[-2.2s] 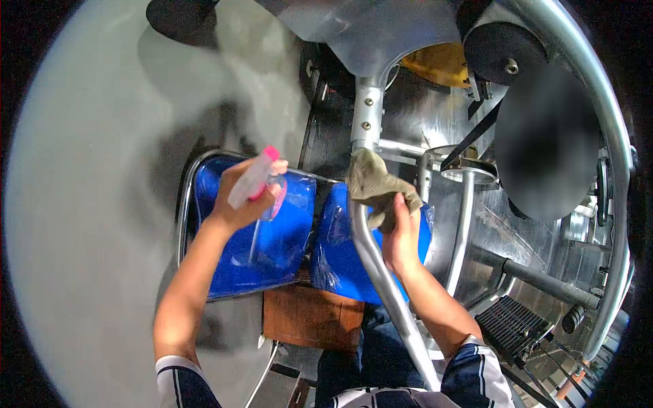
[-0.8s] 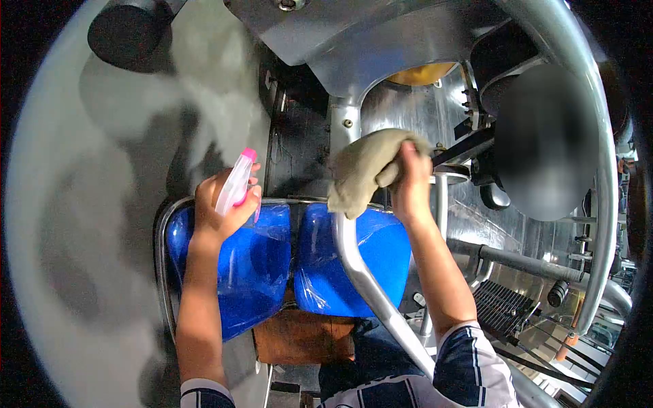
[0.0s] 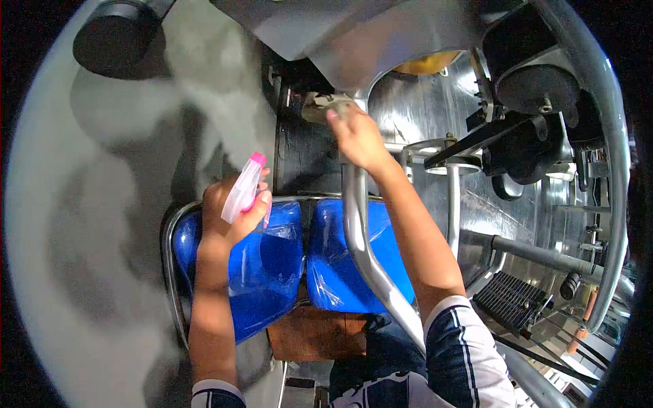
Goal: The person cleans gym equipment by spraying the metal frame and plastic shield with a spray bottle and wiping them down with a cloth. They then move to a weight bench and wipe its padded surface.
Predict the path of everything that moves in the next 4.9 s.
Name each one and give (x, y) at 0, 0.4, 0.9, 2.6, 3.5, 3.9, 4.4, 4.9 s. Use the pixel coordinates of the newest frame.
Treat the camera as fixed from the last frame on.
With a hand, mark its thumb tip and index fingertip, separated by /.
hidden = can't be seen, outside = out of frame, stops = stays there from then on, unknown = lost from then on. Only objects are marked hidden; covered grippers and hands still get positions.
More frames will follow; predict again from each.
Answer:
olive-beige cleaning cloth: (326, 107) (467, 92) (316, 125) (319, 43) (342, 59) (345, 78) (360, 126) (396, 75)
left hand: (267, 190)/(264, 170) (268, 191)/(264, 170) (268, 191)/(263, 172) (269, 191)/(263, 182) stops
right hand: (329, 111)/(331, 109) (510, 143)/(459, 61) (338, 101)/(324, 98) (270, 64)/outside (309, 109)/(275, 62) (341, 115)/(325, 90) (380, 140)/(374, 132) (366, 73)/(400, 66)

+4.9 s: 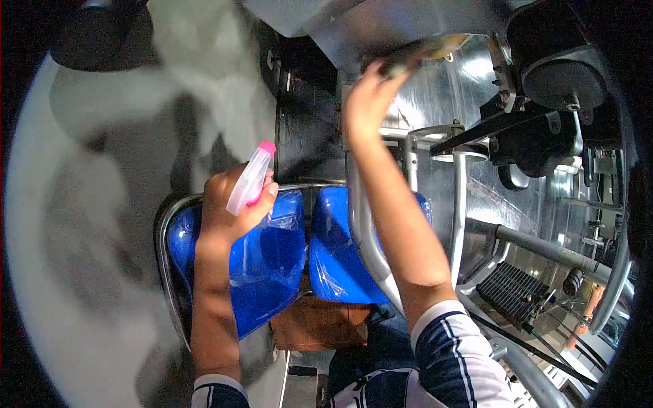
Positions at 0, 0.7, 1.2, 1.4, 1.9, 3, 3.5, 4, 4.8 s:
clear spray bottle with pink nozzle: (252, 181) (253, 181) (254, 179) (254, 179) (257, 174) (264, 171) (261, 173) (251, 195) (351, 395)
olive-beige cleaning cloth: (406, 58) (396, 170) (381, 91) (373, 92) (347, 99) (304, 117) (347, 270) (360, 290) (361, 291)
left hand: (274, 183)/(267, 171) (275, 186)/(268, 175) (275, 185)/(268, 173) (276, 185)/(267, 174) (276, 186)/(269, 175) (277, 186)/(266, 177) (278, 185)/(270, 178) (274, 184)/(270, 149) (360, 390)/(359, 379)
right hand: (374, 55)/(411, 49) (415, 156)/(406, 152) (380, 88)/(373, 93) (376, 126)/(374, 137) (338, 140)/(331, 119) (306, 128)/(306, 119) (350, 294)/(353, 289) (361, 312)/(364, 302) (357, 313)/(356, 300)

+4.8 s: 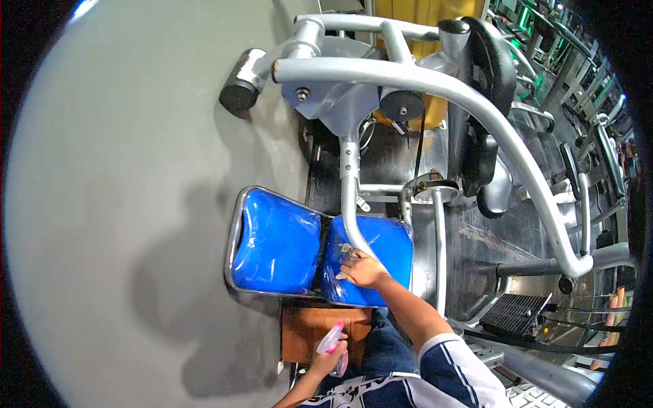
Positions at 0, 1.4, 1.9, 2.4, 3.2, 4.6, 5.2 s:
clear spray bottle with pink nozzle: (334, 347) outside outside outside (423, 373) (429, 260) (442, 268)
olive-beige cleaning cloth: (347, 259) outside outside outside (462, 403) (445, 352) (445, 352)
left hand: (341, 340)/(342, 333) outside outside outside (437, 375)/(433, 361) (434, 262)/(427, 263) (453, 272)/(446, 269)
right hand: (344, 275)/(344, 268) (372, 400)/outside outside outside (489, 382)/(458, 388) (467, 343)/(447, 347) (468, 341)/(448, 344)

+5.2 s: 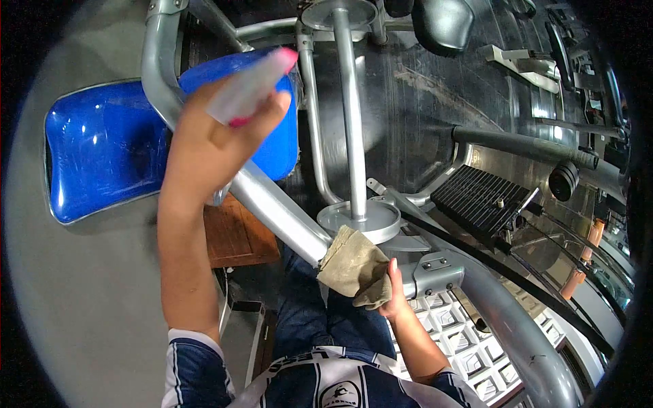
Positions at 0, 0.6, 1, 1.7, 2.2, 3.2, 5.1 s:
clear spray bottle with pink nozzle: (248, 94) (287, 246) (301, 300) (290, 95) (303, 95) (316, 95) (342, 75)
olive-beige cleaning cloth: (355, 267) (354, 267) (367, 263) (408, 172) hidden hidden (341, 48)
left hand: (288, 99)/(275, 96) (291, 244)/(271, 239) (299, 308)/(289, 294) (318, 86)/(314, 72) unknown
right hand: (396, 255)/(363, 250) (396, 262)/(367, 244) (411, 258)/(376, 248) (444, 174)/(418, 159) unknown

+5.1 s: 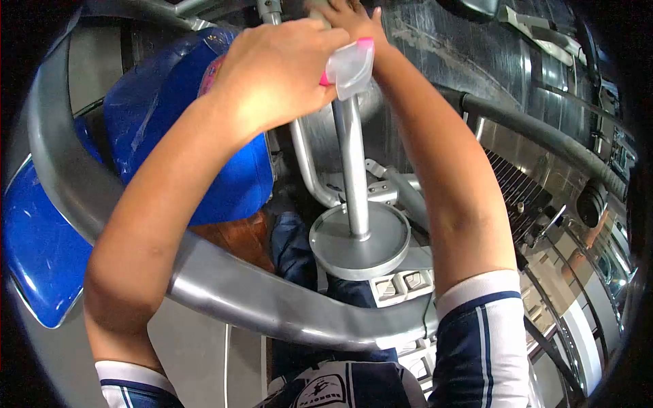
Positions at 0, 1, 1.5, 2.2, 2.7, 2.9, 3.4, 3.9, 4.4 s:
clear spray bottle with pink nozzle: (332, 69) (347, 91) (334, 99) (243, 96) (240, 127) (249, 141) (246, 155) (239, 149) (233, 136)
olive-beige cleaning cloth: (321, 8) (353, 159) (355, 184) (354, 224) (352, 80) (351, 82) outside (360, 49) (400, 132)
left hand: (322, 74)/(332, 49) (336, 96)/(323, 78) (326, 109)/(317, 92) (322, 116)/(316, 103) (301, 139)/(303, 134) (298, 148)/(298, 143) (289, 170)/(294, 164) (291, 164)/(293, 158) (289, 162)/(290, 151)
right hand: (317, 28)/(315, 5) (349, 194)/(338, 157) (359, 212)/(339, 179) (357, 231)/(355, 216) (326, 126)/(330, 88) (319, 114)/(325, 81) (304, 20)/(294, 8) (328, 170)/(334, 167) (400, 124)/(393, 133)

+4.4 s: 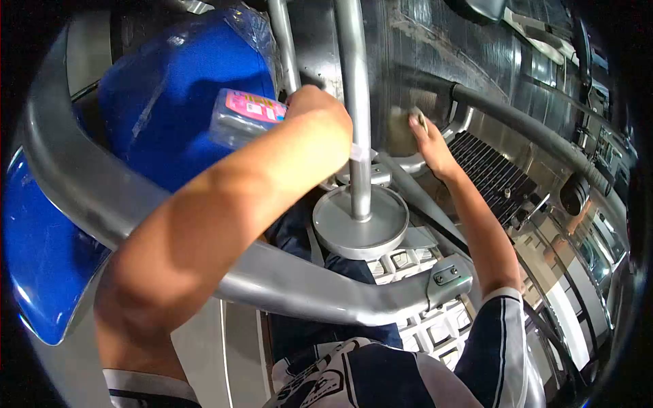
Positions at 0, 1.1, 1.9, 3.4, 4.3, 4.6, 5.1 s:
clear spray bottle with pink nozzle: (257, 119) (353, 164) (364, 207) (334, 169) (333, 163) (331, 165) (325, 167)
olive-beige cleaning cloth: (408, 122) (331, 193) (423, 194) (325, 222) hidden hidden hidden
left hand: (316, 147)/(314, 136) (333, 173)/(318, 161) (346, 205)/(341, 195) (369, 216)/(369, 203) (361, 208)/(362, 200) (361, 208)/(362, 202) (356, 209)/(357, 205)
right hand: (409, 115)/(400, 122) (317, 210)/(328, 211) (419, 198)/(424, 195) (323, 237)/(327, 231) (391, 169)/(393, 169) (380, 206)/(378, 199) (378, 192)/(373, 189)

